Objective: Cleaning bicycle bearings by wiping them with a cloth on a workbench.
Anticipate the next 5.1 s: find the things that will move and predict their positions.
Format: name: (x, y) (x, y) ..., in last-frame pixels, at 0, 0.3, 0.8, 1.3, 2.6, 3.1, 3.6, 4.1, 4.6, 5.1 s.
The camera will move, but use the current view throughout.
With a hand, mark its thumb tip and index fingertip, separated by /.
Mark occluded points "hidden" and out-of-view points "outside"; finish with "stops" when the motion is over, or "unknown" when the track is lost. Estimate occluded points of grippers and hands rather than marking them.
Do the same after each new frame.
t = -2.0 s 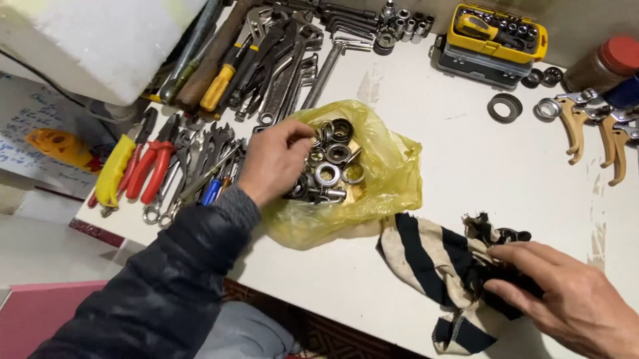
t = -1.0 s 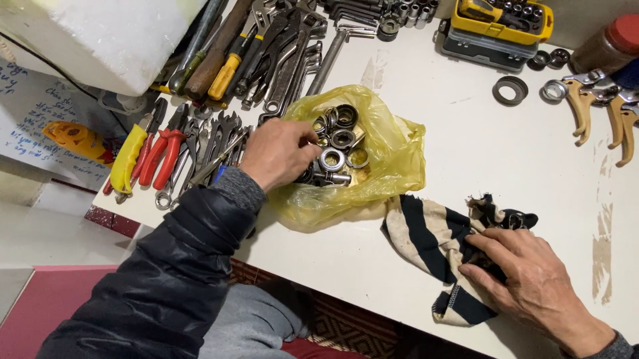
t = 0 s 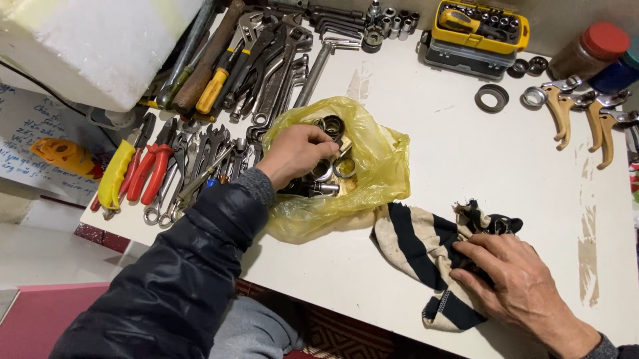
dark metal bearing cup: (329, 141) (327, 130) (455, 173) (495, 224) (487, 242) (484, 241) (474, 254) (468, 255) (475, 257) (468, 246)
black and beige striped cloth: (439, 260) (439, 260) (461, 258) (547, 276) (501, 311) (518, 309) (498, 308) (495, 313) (486, 312) (495, 309)
left hand: (337, 147)/(335, 150) (327, 130)/(335, 132) (378, 167)/(389, 151) (442, 197)/(449, 199) (456, 235)/(449, 193) (447, 209)/(442, 198) (458, 205)/(450, 242) (457, 209)/(450, 238) (452, 260)/(473, 223) (452, 202)/(451, 232)
right hand: (455, 274)/(457, 244) (454, 285)/(469, 232) (504, 233)/(506, 224) (543, 223)/(538, 204) (463, 243)/(453, 242) (493, 238)/(483, 223) (475, 261)/(470, 231) (461, 256)/(450, 235) (471, 253)/(457, 238) (462, 255)/(464, 226)

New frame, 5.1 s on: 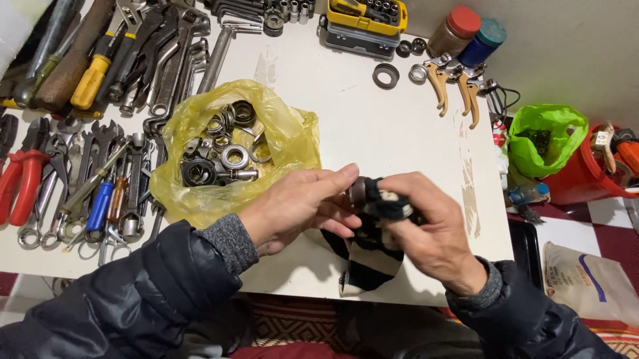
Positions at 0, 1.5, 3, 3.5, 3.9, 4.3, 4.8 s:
left hand: (358, 167)/(365, 196) (368, 218)/(362, 179) (381, 221)/(369, 182) (374, 223)/(362, 174) (373, 223)/(368, 176) (369, 225)/(370, 178) (369, 221)/(373, 174)
right hand: (375, 214)/(373, 187) (382, 200)/(375, 186) (395, 201)/(388, 179) (384, 214)/(386, 187) (392, 210)/(388, 187) (390, 202)/(382, 184) (388, 208)/(381, 185)

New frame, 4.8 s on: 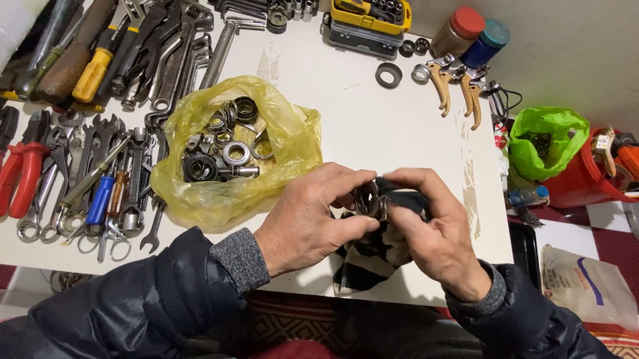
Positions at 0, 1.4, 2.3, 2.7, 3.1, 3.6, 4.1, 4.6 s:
left hand: (371, 221)/(376, 174) (370, 219)/(378, 175) (366, 219)/(377, 176) (361, 218)/(386, 173) (377, 203)/(372, 181) (377, 218)/(374, 175) (378, 224)/(382, 184) (369, 191)/(374, 177)
right hand: (390, 208)/(383, 185) (390, 208)/(385, 182) (388, 219)/(388, 201) (389, 201)/(374, 179) (389, 209)/(387, 185) (392, 202)/(386, 186) (393, 192)/(386, 182) (385, 200)/(384, 173)

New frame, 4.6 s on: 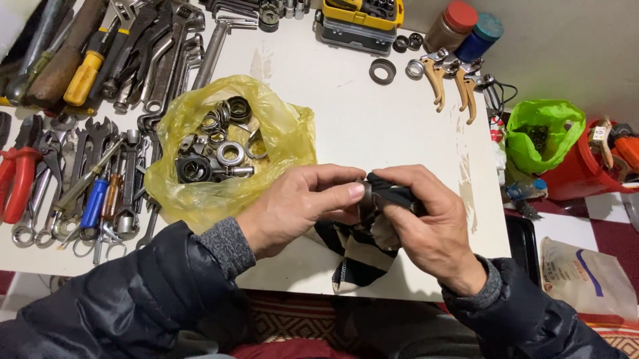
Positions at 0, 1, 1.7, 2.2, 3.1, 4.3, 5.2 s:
dark metal bearing cup: (365, 196) (355, 195) (362, 194) (357, 191) (361, 191) (361, 177) (360, 176)
left hand: (362, 190)/(368, 175) (355, 182)/(364, 188) (354, 177)/(369, 191) (354, 180)/(366, 182) (361, 177)/(371, 180) (345, 167)/(363, 164) (344, 162)/(364, 163)
right hand: (379, 198)/(377, 172) (373, 211)/(374, 176) (389, 191)/(390, 170) (375, 204)/(375, 175) (378, 197)/(373, 177) (375, 209)/(368, 189) (383, 208)/(380, 184)

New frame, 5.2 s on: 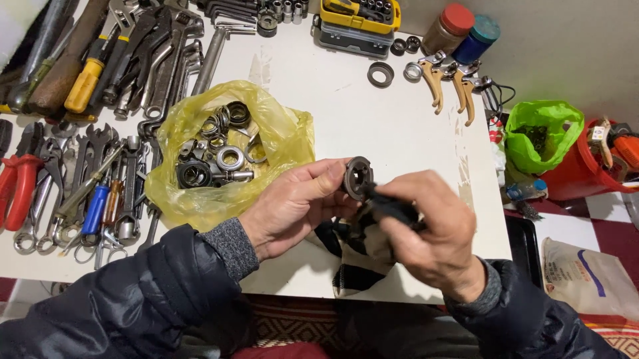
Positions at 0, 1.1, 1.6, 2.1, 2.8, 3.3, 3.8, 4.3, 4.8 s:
dark metal bearing cup: (358, 178) (367, 195) (364, 187) (357, 186) (359, 186) (363, 187) (358, 194) (361, 192) (360, 200)
left hand: (342, 165)/(363, 165) (355, 179)/(373, 184) (352, 169)/(368, 188) (349, 165)/(363, 191) (356, 171)/(357, 181) (370, 195)/(365, 171) (355, 174)/(360, 191) (365, 204)/(362, 179) (358, 186)/(361, 195)
right hand: (381, 211)/(378, 187) (398, 181)/(393, 161) (390, 196)/(383, 173) (371, 202)/(363, 182) (373, 209)/(369, 183) (377, 204)/(385, 182) (375, 211)/(367, 194) (372, 207)/(361, 199) (376, 216)/(372, 205)

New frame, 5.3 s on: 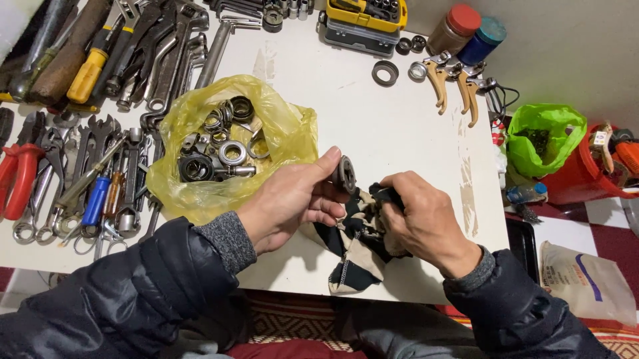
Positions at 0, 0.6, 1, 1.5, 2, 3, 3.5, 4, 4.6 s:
dark metal bearing cup: (344, 175) (359, 192) (355, 184) (356, 194) (357, 204) (356, 204) (368, 205) (358, 192) (359, 198)
left hand: (338, 147)/(350, 184) (360, 169)/(367, 179) (353, 162)/(361, 178) (358, 167)/(362, 197) (358, 185)/(362, 198) (363, 192)/(366, 195) (368, 210)/(371, 183) (359, 183)/(357, 178) (364, 191)/(358, 192)
right hand: (391, 201)/(383, 187) (376, 205)/(372, 177) (385, 198)/(380, 175) (380, 200)/(373, 183) (387, 204)/(377, 181) (382, 210)/(368, 191) (385, 200)/(372, 187) (373, 213)/(368, 183) (361, 218)/(362, 190)

